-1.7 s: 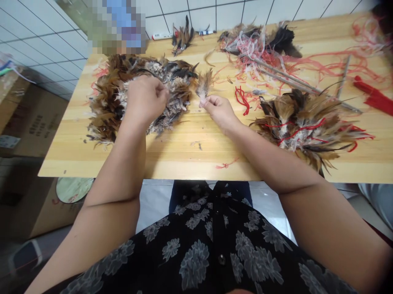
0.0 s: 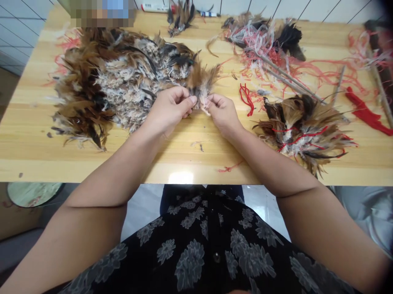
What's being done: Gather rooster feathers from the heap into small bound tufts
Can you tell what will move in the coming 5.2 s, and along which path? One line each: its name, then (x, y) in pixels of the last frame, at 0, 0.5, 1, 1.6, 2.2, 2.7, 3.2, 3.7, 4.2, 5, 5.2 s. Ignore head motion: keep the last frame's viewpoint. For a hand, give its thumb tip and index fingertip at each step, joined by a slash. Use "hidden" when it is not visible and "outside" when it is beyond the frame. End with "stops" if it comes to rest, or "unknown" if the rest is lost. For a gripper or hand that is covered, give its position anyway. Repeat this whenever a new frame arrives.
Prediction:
small tuft of brown rooster feathers: (206, 84) (202, 85) (208, 83) (205, 84) (200, 89) (202, 92) (212, 78) (212, 78) (208, 83) (207, 86) (204, 89)
left hand: (202, 95)/(184, 103) (201, 102)/(183, 112) (198, 91)/(185, 102) (206, 94)/(191, 98) (200, 96)/(188, 100) (201, 99)/(194, 100) (190, 113)/(186, 114) (197, 113)/(193, 116) (204, 99)/(194, 103) (203, 101)/(195, 105) (204, 105)/(193, 110)
right hand: (190, 95)/(203, 106) (190, 98)/(203, 108) (192, 94)/(203, 107) (189, 94)/(202, 108) (186, 101)/(198, 111) (185, 105)/(196, 112) (196, 88)/(202, 105) (196, 86)/(204, 103) (189, 96)/(201, 106) (183, 98)/(201, 110) (180, 107)/(200, 115)

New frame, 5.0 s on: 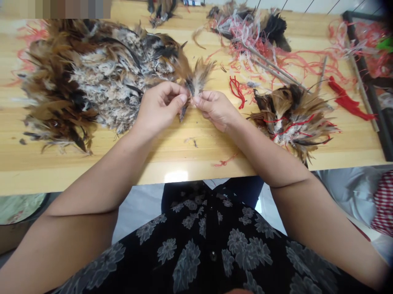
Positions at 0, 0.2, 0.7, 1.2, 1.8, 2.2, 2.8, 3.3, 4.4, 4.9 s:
small tuft of brown rooster feathers: (196, 79) (193, 83) (192, 86) (187, 85) (202, 70) (201, 71) (194, 79) (195, 78) (192, 79) (187, 80)
left hand: (193, 96)/(185, 100) (195, 99)/(183, 105) (199, 99)/(184, 106) (201, 99)/(183, 102) (181, 113)/(178, 113) (179, 104)/(177, 108) (195, 85)/(181, 94) (197, 91)/(182, 94) (193, 96)/(181, 101) (194, 99)/(182, 104)
right hand: (172, 93)/(193, 105) (170, 102)/(191, 110) (175, 108)/(192, 114) (171, 106)/(188, 111) (188, 82)/(194, 100) (185, 82)/(193, 101) (177, 90)/(189, 104) (168, 88)/(187, 107) (179, 97)/(193, 106) (188, 100)/(191, 108)

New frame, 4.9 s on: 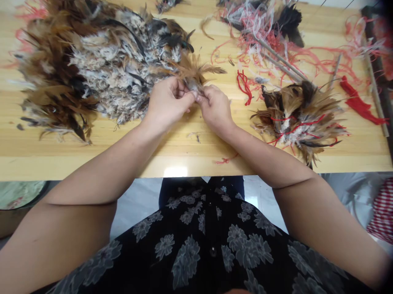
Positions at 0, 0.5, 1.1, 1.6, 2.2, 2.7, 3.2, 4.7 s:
small tuft of brown rooster feathers: (193, 72) (198, 73) (194, 75) (189, 74) (186, 78) (175, 59) (174, 56) (188, 75)
left hand: (199, 92)/(186, 97) (201, 89)/(185, 91) (200, 95)/(185, 93) (203, 88)/(184, 98) (207, 91)/(191, 99) (192, 73)/(179, 79) (192, 77)/(178, 85) (202, 93)/(189, 92)
right hand: (192, 93)/(195, 102) (180, 87)/(192, 102) (176, 94)/(195, 108) (169, 95)/(190, 108) (172, 98)/(192, 109) (174, 96)/(188, 105) (174, 92)/(189, 105) (178, 92)/(190, 106)

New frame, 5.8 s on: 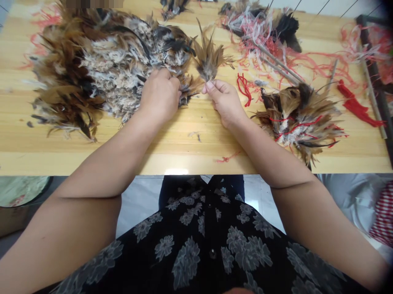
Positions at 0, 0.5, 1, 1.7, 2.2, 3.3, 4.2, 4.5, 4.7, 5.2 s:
small tuft of brown rooster feathers: (208, 60) (207, 60) (197, 67) (206, 61) (199, 65) (198, 68) (199, 65) (194, 72) (190, 74) (211, 53)
left hand: (187, 93)/(176, 94) (184, 72)/(171, 83) (205, 82)/(188, 91) (191, 78)/(184, 85) (199, 90)/(189, 95) (200, 90)/(187, 92) (215, 91)/(192, 91) (212, 89)/(195, 94) (215, 94)/(193, 95) (194, 68)/(174, 67)
right hand: (197, 70)/(202, 95) (198, 68)/(201, 96) (185, 76)/(192, 98) (194, 76)/(198, 96) unknown

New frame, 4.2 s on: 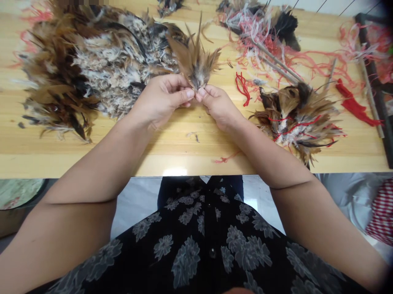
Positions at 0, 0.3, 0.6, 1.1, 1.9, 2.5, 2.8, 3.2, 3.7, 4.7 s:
small tuft of brown rooster feathers: (196, 64) (191, 71) (187, 72) (209, 52) (204, 58) (202, 60) (201, 61) (199, 62) (199, 63) (192, 68)
left hand: (212, 91)/(189, 90) (210, 89)/(193, 93) (212, 93)/(190, 94) (191, 67)/(170, 66) (183, 102)/(178, 103) (184, 86)/(172, 83) (178, 89)/(170, 84) (180, 94)/(176, 75) (181, 91)/(176, 87) (201, 88)/(182, 91)
right hand: (177, 79)/(198, 100) (169, 84)/(195, 107) (164, 79)/(194, 109) (189, 69)/(207, 93) (198, 66)/(201, 97) (193, 72)/(198, 97) (192, 72)/(198, 98) (191, 75)/(197, 98) (188, 73)/(198, 98) (179, 79)/(189, 100)

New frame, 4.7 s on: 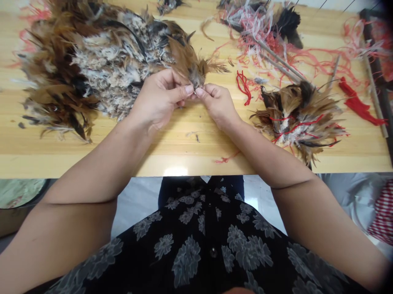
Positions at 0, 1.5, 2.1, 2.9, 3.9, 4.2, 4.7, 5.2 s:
small tuft of brown rooster feathers: (192, 67) (192, 67) (192, 72) (180, 80) outside (256, 8) (229, 25) (206, 50)
left hand: (201, 88)/(182, 90) (191, 95)/(182, 91) (198, 99)/(177, 91) (203, 102)/(186, 101) (198, 57)/(200, 56) (197, 69)/(200, 69) (202, 49)/(200, 47) unknown
right hand: (179, 78)/(189, 100) (182, 84)/(191, 101) (178, 89)/(192, 104) (168, 99)/(185, 109) (247, 24)/(241, 51) (239, 39)/(239, 58) (220, 49)/(227, 70) (200, 68)/(209, 83)

